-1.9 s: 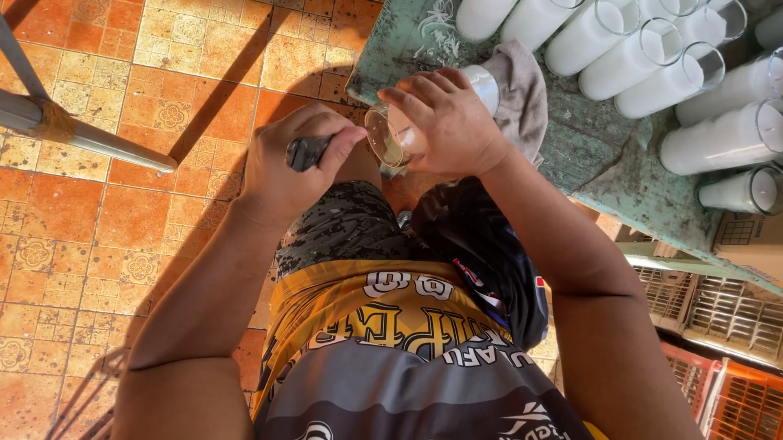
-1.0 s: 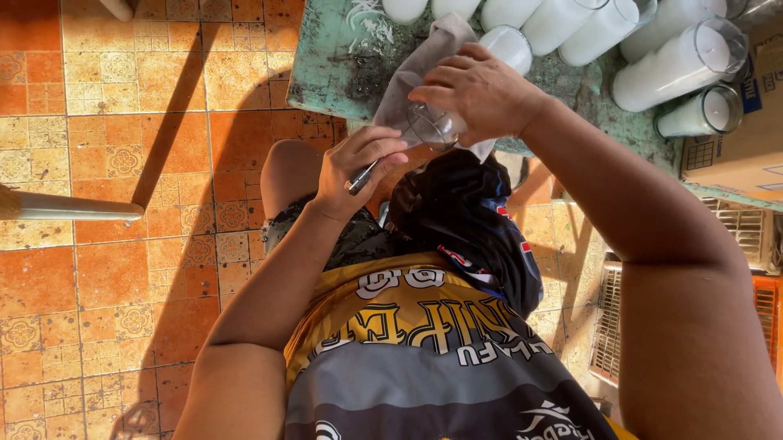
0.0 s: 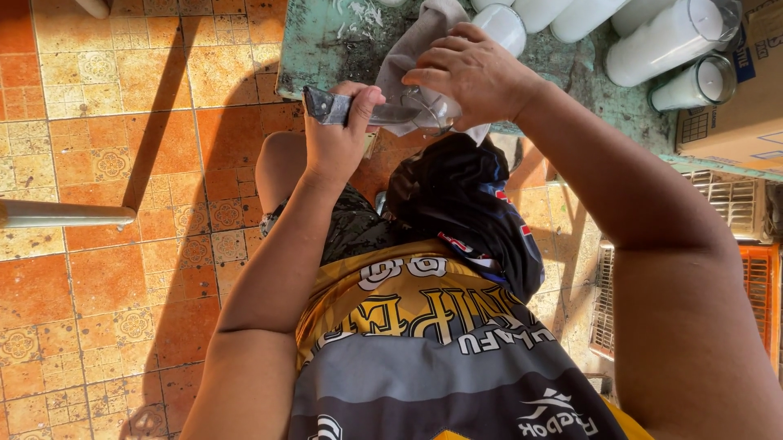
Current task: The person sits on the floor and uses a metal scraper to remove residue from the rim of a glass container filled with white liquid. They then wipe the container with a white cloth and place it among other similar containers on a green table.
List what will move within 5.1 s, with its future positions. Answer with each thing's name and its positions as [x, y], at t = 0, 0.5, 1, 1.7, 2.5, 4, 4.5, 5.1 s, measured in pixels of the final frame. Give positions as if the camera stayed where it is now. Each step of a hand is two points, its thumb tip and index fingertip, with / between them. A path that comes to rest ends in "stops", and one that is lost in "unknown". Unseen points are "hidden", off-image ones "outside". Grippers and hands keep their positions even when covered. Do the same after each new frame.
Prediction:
black-handled metal knife: [361, 111] [365, 115] [352, 105] [361, 108] [327, 113] [329, 130] [324, 134] [331, 138]
left hand: [372, 94]/[378, 98] [367, 92]/[378, 107] [351, 80]/[364, 97] [362, 88]/[374, 98] [315, 89]/[332, 105] [336, 106]/[345, 103] [339, 114]/[343, 112] [351, 117]/[353, 111]
right hand: [449, 129]/[404, 77] [451, 129]/[405, 76] [449, 130]/[405, 75] [448, 129]/[406, 74] [441, 131]/[404, 77] [434, 126]/[392, 71] [421, 109]/[399, 26] [444, 111]/[407, 37]

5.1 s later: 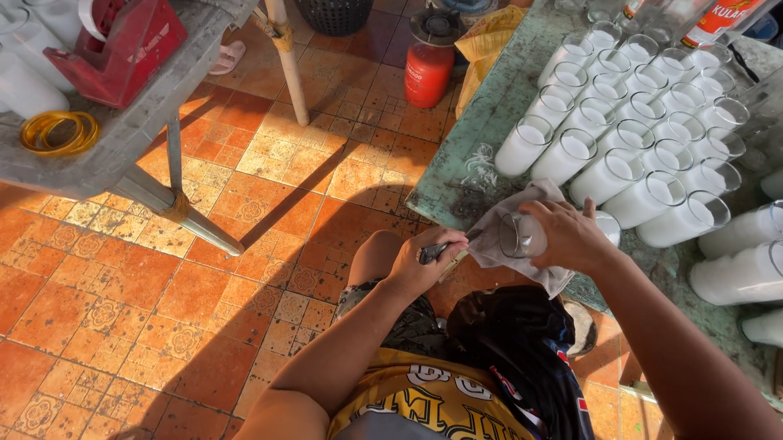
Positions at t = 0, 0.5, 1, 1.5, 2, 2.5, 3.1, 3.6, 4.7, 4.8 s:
glass jar with white candle: [563, 232] [565, 229] [575, 237] [572, 240] [571, 239] [581, 239] [580, 241] [584, 244] [551, 225] [549, 222]
black-handled metal knife: [445, 249] [439, 231] [470, 250] [489, 249] [493, 245] [494, 250] [473, 239] [479, 248] [556, 197] [565, 196]
left hand: [466, 241]/[468, 237] [454, 222]/[460, 222] [493, 245]/[499, 245] [510, 247]/[508, 247] [516, 243]/[512, 245] [518, 246]/[519, 247] [488, 231]/[493, 236] [495, 240]/[504, 244] [602, 214]/[586, 204] [607, 211]/[587, 202]
right hand: [534, 266]/[520, 205] [540, 262]/[523, 206] [540, 271]/[528, 218] [544, 275]/[529, 221] [543, 275]/[528, 220] [540, 284]/[552, 216] [555, 267]/[557, 224] [542, 278]/[555, 219] [525, 230]/[589, 208] [524, 228]/[588, 206]

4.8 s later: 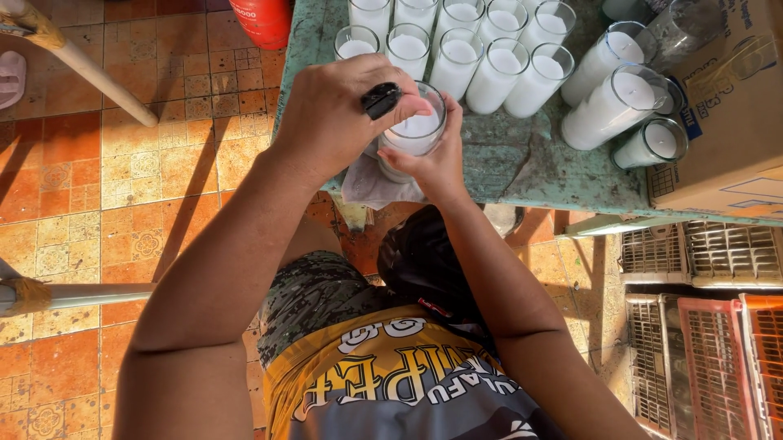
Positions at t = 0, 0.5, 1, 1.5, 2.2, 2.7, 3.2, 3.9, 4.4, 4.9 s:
glass jar with white candle: [407, 131] [407, 131] [411, 132] [411, 130] [406, 136] [402, 144] stops
black-handled metal knife: [384, 105] [390, 111] [366, 108] [260, 110] [251, 108] [396, 115] [424, 103] [431, 83] [424, 67] [427, 91]
left hand: [430, 104]/[411, 101] [429, 103]/[414, 106] [418, 102]/[415, 100] [286, 85]/[302, 96] [272, 107]/[241, 85] [398, 121]/[414, 108] [424, 116]/[425, 91] [435, 103]/[419, 86] [423, 81]/[413, 78] [431, 108]/[424, 82]
right hand: [384, 150]/[440, 96] [384, 155]/[434, 97] [387, 158]/[426, 99] [388, 159]/[433, 96] [391, 163]/[419, 92] [386, 171]/[412, 105] [378, 165]/[412, 100] [375, 156]/[413, 92] [376, 157]/[413, 95] [372, 155]/[417, 90]

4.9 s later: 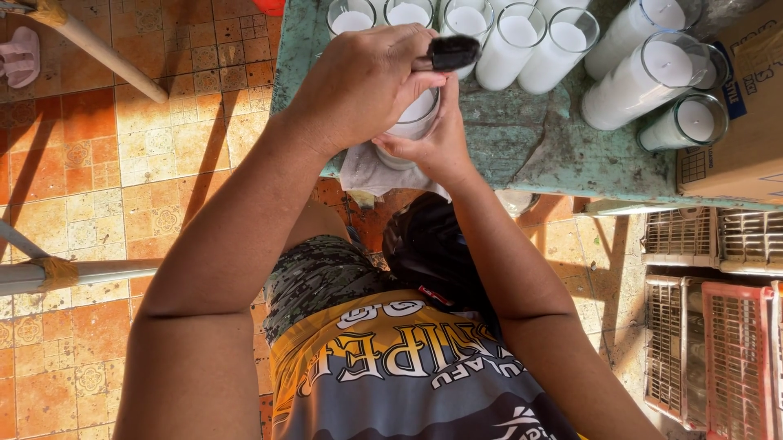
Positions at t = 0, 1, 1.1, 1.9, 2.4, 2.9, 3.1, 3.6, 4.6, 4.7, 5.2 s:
glass jar with white candle: [405, 120] [408, 120] [406, 120] [407, 119] [406, 117] [406, 118] [407, 117] [396, 112] [361, 111] [363, 110] [358, 115]
black-handled metal knife: [437, 59] [431, 83] [423, 77] [456, 80] [464, 64] [460, 76] [457, 70] [418, 72] [350, 72] [351, 64] [322, 53]
left hand: [441, 78]/[433, 48] [413, 84]/[440, 65] [393, 71]/[445, 64] [434, 74]/[425, 80] [439, 67]/[437, 71] [440, 83]/[430, 79] [440, 79]/[432, 75] [407, 75]/[413, 66] [344, 85]/[333, 71] [349, 86]/[333, 67] [336, 75]/[321, 51]
right hand: [377, 132]/[427, 56] [380, 129]/[415, 63] [380, 133]/[424, 63] [396, 133]/[399, 84] [391, 131]/[399, 78] [391, 133]/[397, 85] [394, 132]/[398, 86] [369, 130]/[389, 70] [345, 144]/[329, 84] [349, 144]/[341, 104] [347, 153]/[338, 72]

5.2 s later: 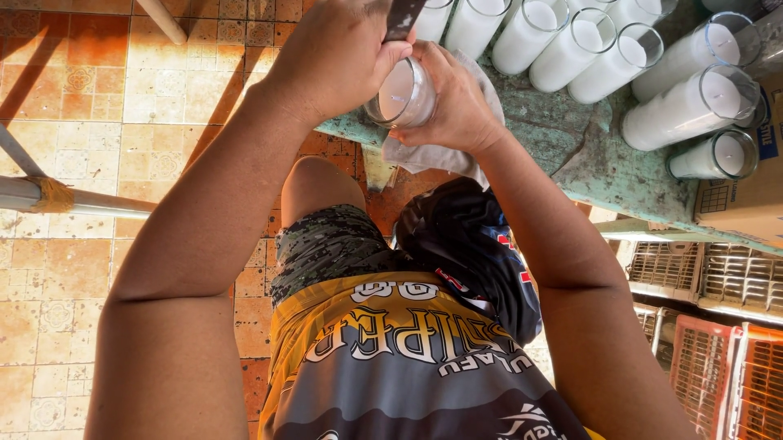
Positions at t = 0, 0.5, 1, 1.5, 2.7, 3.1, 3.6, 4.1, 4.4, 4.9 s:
glass jar with white candle: [414, 97] [429, 96] [471, 100] [418, 107] [411, 130] [410, 130] [409, 128] [422, 114] [474, 94] [549, 101]
black-handled metal knife: [400, 24] [369, 33] [341, 42] [306, 11] [373, 127] [379, 108] [370, 78] [242, 30] [318, 112] [304, 111]
right hand: [393, 132]/[404, 48] [405, 135]/[436, 50] [441, 123]/[500, 51] [395, 154]/[389, 62] [382, 166]/[395, 88] [387, 161]/[398, 83] [384, 161]/[396, 86] [388, 147]/[431, 73] [437, 105]/[510, 50] [516, 101]/[592, 61]

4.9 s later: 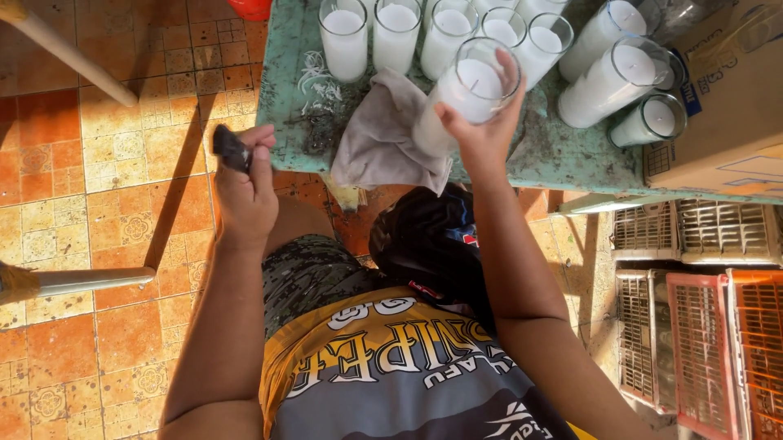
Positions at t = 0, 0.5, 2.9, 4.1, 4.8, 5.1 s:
glass jar with white candle: [467, 98] [515, 92] [490, 89] [490, 89] [418, 101] [403, 104]
black-handled metal knife: [239, 152] [370, 156] [552, 143] stops
white cloth: [389, 137] [389, 137] [82, 199] [347, 227] [398, 133] [411, 141]
left hand: [264, 150]/[272, 132] [355, 176]/[362, 144] [47, 189]/[57, 187] [349, 226]/[356, 216] [411, 141]/[410, 119] [392, 106]/[386, 112]
right hand: [438, 104]/[498, 55] [486, 107]/[580, 74] [319, 281]/[290, 254] [448, 149]/[523, 93] [424, 114]/[445, 81] [406, 117]/[423, 83]

